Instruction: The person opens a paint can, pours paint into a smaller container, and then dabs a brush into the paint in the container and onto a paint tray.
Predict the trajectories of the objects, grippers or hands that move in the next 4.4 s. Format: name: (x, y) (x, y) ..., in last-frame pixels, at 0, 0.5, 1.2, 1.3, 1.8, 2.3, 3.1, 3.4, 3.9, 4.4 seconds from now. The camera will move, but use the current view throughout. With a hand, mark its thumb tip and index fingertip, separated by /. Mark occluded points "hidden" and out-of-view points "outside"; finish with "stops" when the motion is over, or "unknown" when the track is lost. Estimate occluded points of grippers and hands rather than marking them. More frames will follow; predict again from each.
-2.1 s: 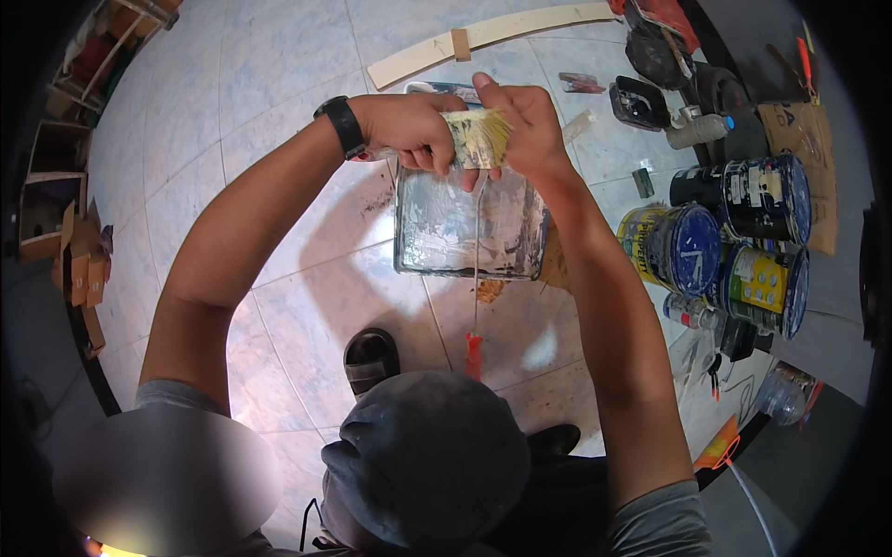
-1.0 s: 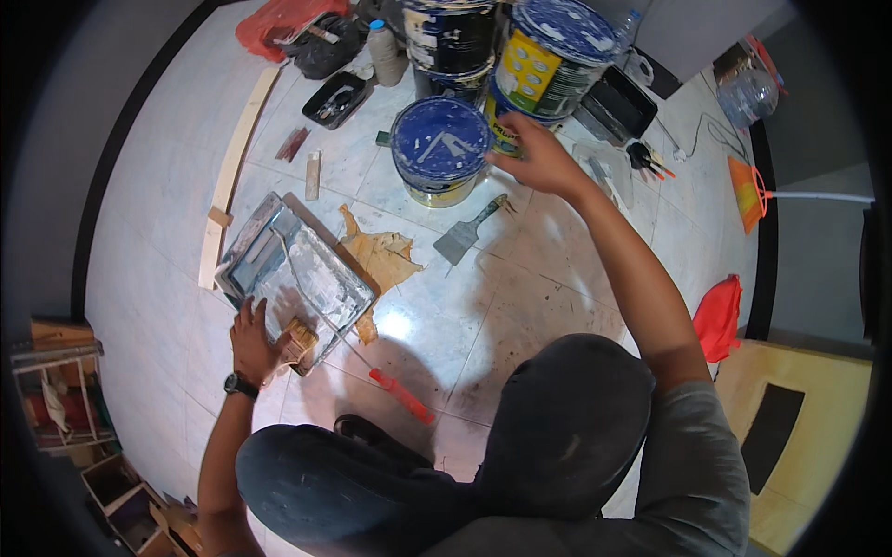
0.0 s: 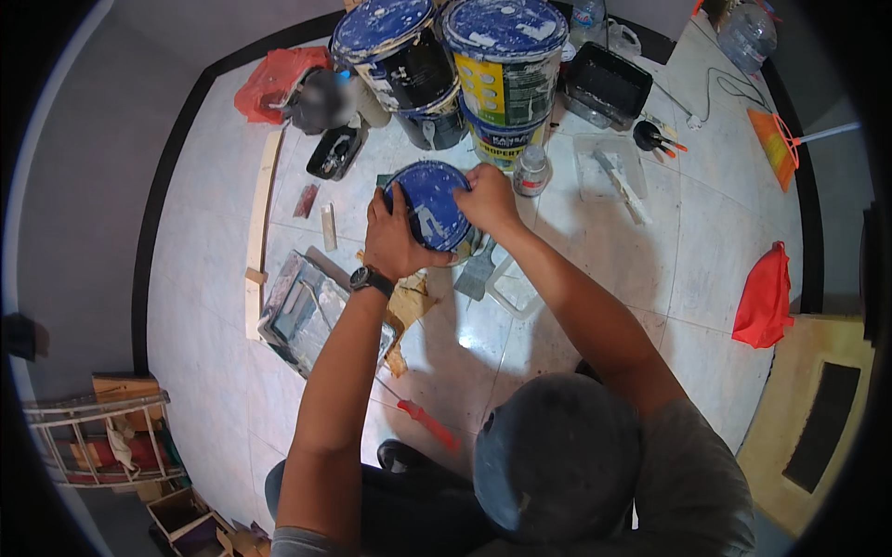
small paint bucket: (433, 216) (428, 216) (427, 215) (433, 214) (429, 215) (449, 243) (418, 235) (414, 231) (407, 218) (408, 228)
small round blue bucket lid: (429, 206) (354, 182) (348, 243) (360, 246) (335, 261) stops
left hand: (448, 259)/(388, 185) (353, 205)/(361, 184) (340, 246)/(353, 235) (344, 254)/(357, 245) (373, 217)/(391, 220) (397, 242)/(414, 245) (356, 203)/(415, 206) (353, 206)/(406, 200) (350, 207)/(403, 195) (370, 219)/(425, 215)
right hand: (455, 190)/(467, 182) (479, 186)/(485, 187) (478, 212)/(481, 200) (478, 213)/(481, 198) (478, 209)/(478, 186) (506, 238)/(494, 207) (473, 199)/(429, 175) (472, 172)/(455, 159) (504, 200)/(490, 185) (495, 224)/(487, 193)

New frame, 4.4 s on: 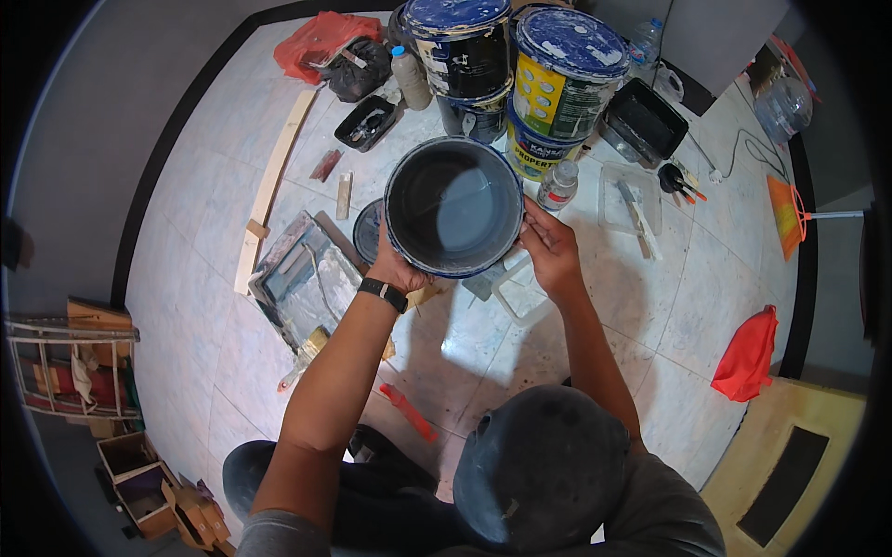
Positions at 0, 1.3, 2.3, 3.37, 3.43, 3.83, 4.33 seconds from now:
small paint bucket: (453, 206) (475, 209) (454, 185) stops
left hand: (396, 194)/(451, 203) (403, 177)/(457, 183) (393, 201)/(420, 206) (509, 272)/(521, 218) (511, 409)/(514, 258) unknown
right hand: (520, 226)/(518, 195) (546, 237)/(549, 207) (477, 226)/(490, 210) (580, 285)/(584, 272) (566, 285)/(571, 272) (537, 285)/(544, 273) (531, 292)/(542, 280)

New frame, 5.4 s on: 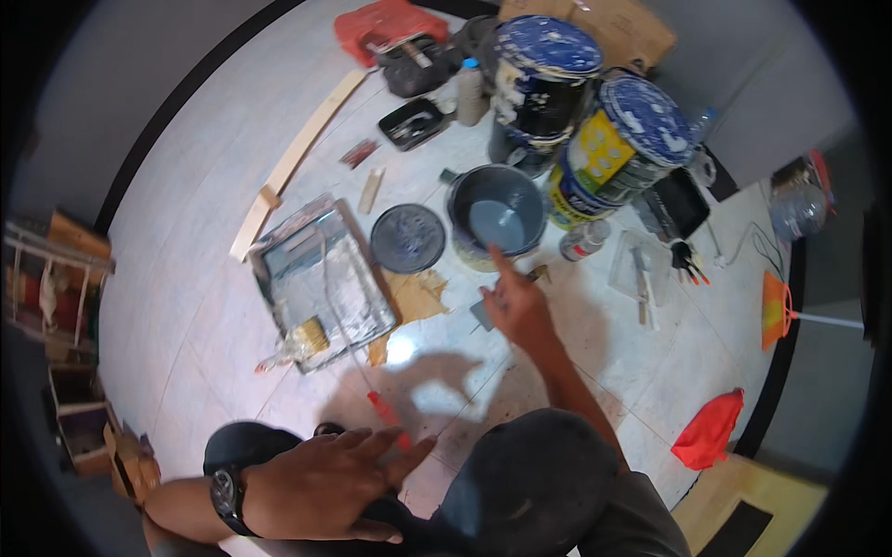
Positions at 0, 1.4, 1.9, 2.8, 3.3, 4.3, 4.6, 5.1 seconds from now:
clear water bottle with blue cap and label: (701, 127) (683, 126) (670, 131) (769, 100) (672, 209) (563, 259) stops
left hand: (407, 536)/(427, 444) (307, 457)/(275, 396) (230, 504)/(208, 481) (262, 501)/(236, 467) (282, 518)/(263, 478) (271, 555)/(258, 514) unknown
right hand: (486, 295)/(497, 247) (677, 100)/(680, 104) (669, 110)/(687, 120) (793, 82)/(792, 66) (672, 219)/(658, 155) (540, 260)/(551, 222) stops

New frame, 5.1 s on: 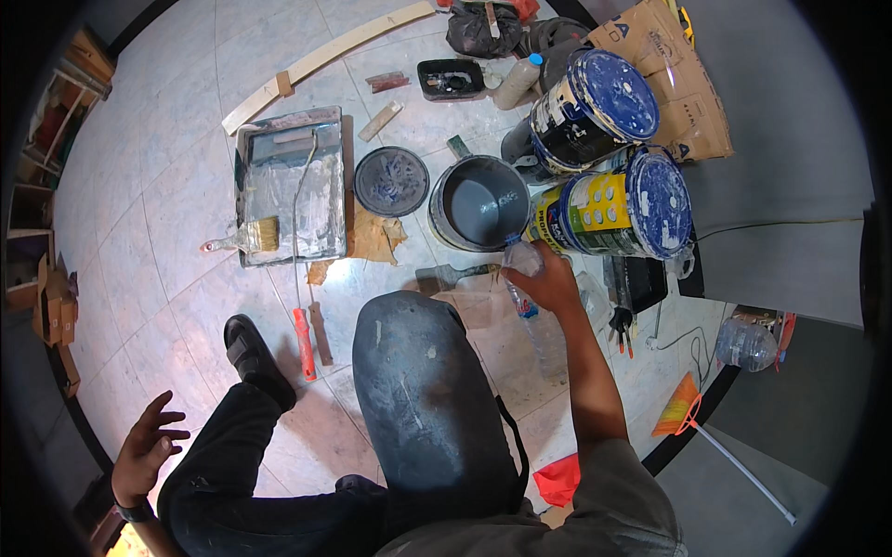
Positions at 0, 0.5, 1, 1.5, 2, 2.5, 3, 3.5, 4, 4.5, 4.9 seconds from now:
clear water bottle with blue cap and label: (525, 284) (525, 283) (525, 283) (557, 278) (628, 382) (646, 409) (624, 399) stops
flat paint-stained stirring stick: (594, 335) (594, 335) (594, 335) (594, 335) (594, 335) (594, 335) (594, 335) (564, 337) (586, 343) (562, 288) (398, 362)
right hand: (507, 272)/(534, 245) (507, 272)/(531, 246) (507, 272)/(531, 244) (537, 278)/(577, 244) (630, 377)/(652, 382) (654, 403)/(666, 418) (635, 404)/(654, 425) (575, 338)/(574, 340) (582, 372)/(582, 365) (561, 361)/(559, 320) (437, 398)/(423, 349)

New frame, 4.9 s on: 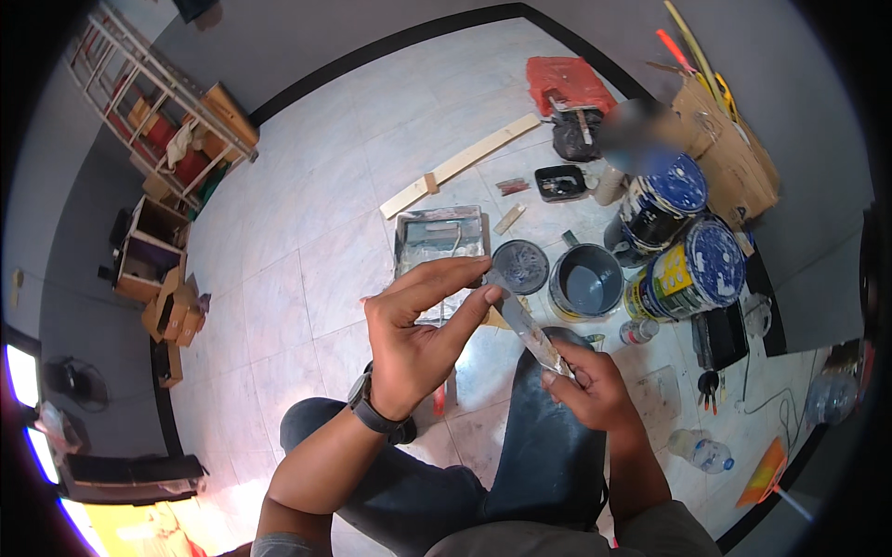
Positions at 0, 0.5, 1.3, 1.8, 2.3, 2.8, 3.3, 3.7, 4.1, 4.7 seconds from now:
flat paint-stained stirring stick: (528, 330) (491, 387) (606, 294) (596, 291) (586, 275) (592, 289) (586, 268) (602, 284) (589, 302) (602, 272)
left hand: (491, 294)/(487, 266) (461, 323)/(460, 326) (524, 327)/(510, 302) (580, 313)/(562, 277) (582, 310)/(567, 271) (575, 310)/(560, 271) (579, 312)/(564, 272) (579, 311)/(565, 270) stops
right hand: (546, 380)/(540, 350) (503, 422)/(497, 413) (622, 300)/(626, 291) (606, 294)/(604, 290) (599, 284)/(596, 276) (604, 296)/(601, 291) (601, 282)/(601, 275) (609, 283)/(610, 278) (606, 298)/(608, 298) (611, 269)/(617, 270)

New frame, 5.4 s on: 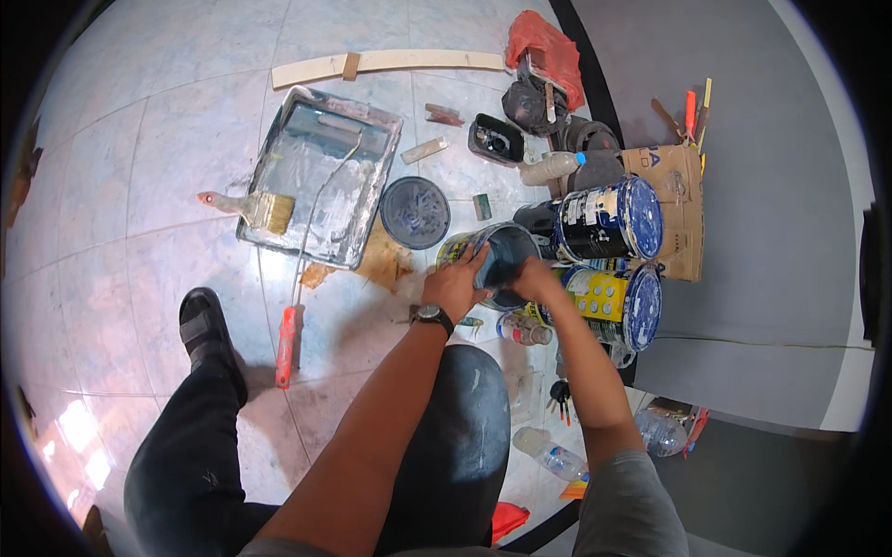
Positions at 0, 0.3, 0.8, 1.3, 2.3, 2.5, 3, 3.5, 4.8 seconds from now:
flat paint-stained stirring stick: (507, 283) (514, 281) (497, 247) (507, 286) (499, 265) (516, 290) (500, 254) (523, 275) (521, 273)
right hand: (510, 270)/(519, 268) (512, 271)/(520, 268) (498, 261)/(500, 260) (513, 275)/(519, 273) (500, 267)/(505, 266) (517, 286)/(520, 288) (498, 253)/(501, 254) (510, 265)/(518, 262) (520, 255)/(530, 258)

